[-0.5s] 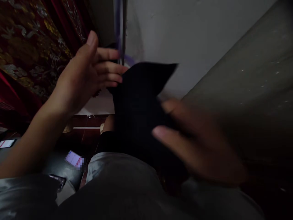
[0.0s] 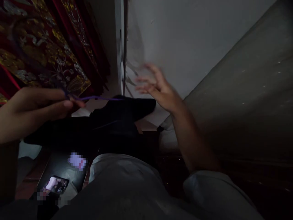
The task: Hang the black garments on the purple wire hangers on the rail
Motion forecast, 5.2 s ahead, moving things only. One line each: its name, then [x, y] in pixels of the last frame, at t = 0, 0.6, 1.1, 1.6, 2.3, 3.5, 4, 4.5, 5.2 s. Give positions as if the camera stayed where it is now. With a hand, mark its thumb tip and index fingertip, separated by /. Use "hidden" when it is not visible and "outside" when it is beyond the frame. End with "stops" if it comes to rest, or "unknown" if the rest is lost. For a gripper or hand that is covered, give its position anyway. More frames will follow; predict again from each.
black garment: [131, 95] [124, 86] [119, 87] [125, 99] [122, 102] [126, 99] [123, 99] [124, 112] [130, 115]
purple wire hanger: [121, 46] [119, 40] [117, 47] [119, 63] stops
right hand: [146, 86]/[145, 71] [179, 52]/[173, 58] [173, 58]/[168, 65] unknown

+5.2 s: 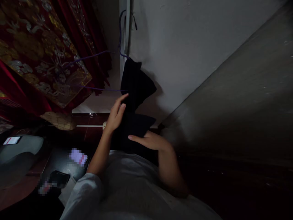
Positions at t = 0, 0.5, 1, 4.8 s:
black garment: [133, 113] [141, 135] [119, 117] [122, 102]
left hand: [125, 105]/[129, 97] [134, 119]/[128, 124] [91, 121]/[84, 125] [113, 130]/[111, 129]
right hand: [128, 137]/[126, 130] [156, 132]/[155, 132] [135, 85]/[136, 88] [135, 115]/[138, 117]

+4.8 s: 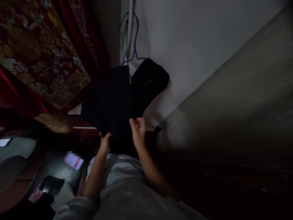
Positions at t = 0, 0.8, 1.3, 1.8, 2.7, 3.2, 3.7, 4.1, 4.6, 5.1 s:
black garment: [121, 104] [112, 114] [116, 111] [116, 115] [118, 111] [126, 104] [131, 105] [129, 103] [131, 102] [128, 126]
right hand: [135, 117]/[138, 120] [138, 126]/[138, 133] [129, 120]/[125, 132] [128, 124]/[134, 135] [128, 130]/[133, 140] [129, 128]/[128, 134] [139, 102]/[137, 108] [136, 74]/[133, 87] [133, 95]/[135, 102] [136, 116]/[138, 122]

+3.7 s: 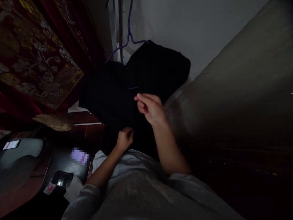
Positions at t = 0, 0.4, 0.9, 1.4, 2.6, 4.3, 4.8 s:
black garment: [128, 98] [123, 96] [125, 94] [126, 120] [129, 122] [137, 100] [133, 95]
left hand: [132, 131]/[133, 133] [123, 98]/[123, 93] [91, 57]/[93, 59] [102, 106]/[105, 109] [110, 132]/[106, 134] [89, 53]/[90, 70] [101, 63]/[96, 67]
right hand: [134, 94]/[134, 101] [127, 63]/[126, 78] [128, 87]/[130, 95] [133, 109]/[136, 115] [137, 74]/[131, 76] unknown

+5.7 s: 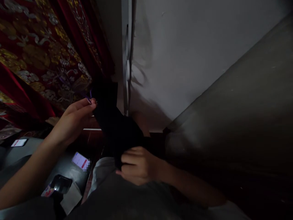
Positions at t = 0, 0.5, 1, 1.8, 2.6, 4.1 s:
black garment: [117, 125] [99, 133] [116, 107] [126, 99] [129, 101] [120, 101]
purple wire hanger: [90, 99] [86, 107] [103, 58] [127, 62] stops
left hand: [98, 106]/[96, 105] [87, 108]/[90, 112] [93, 99]/[100, 92] [126, 127]/[125, 124] [130, 134]/[131, 135] [72, 88]/[74, 84]
right hand: [118, 172]/[131, 175] [139, 105]/[139, 91] [153, 59]/[156, 72] [171, 88]/[177, 85] [129, 126]/[130, 131] [132, 109]/[133, 116]

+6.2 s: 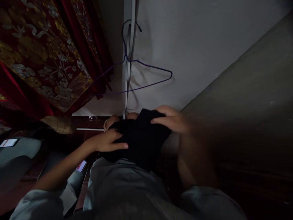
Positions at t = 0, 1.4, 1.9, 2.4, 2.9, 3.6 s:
black garment: [137, 139] [128, 115] [127, 116] [136, 106] [136, 105] [125, 119]
purple wire hanger: [127, 61] [127, 61] [127, 61] [127, 61] [127, 61] [100, 76]
left hand: [128, 145]/[120, 147] [100, 106]/[96, 110] [102, 85]/[107, 83] [98, 74]/[97, 77] [102, 73]/[95, 81] [104, 70]/[102, 79]
right hand: [147, 121]/[147, 120] [154, 85]/[165, 89] [154, 84]/[157, 87] unknown

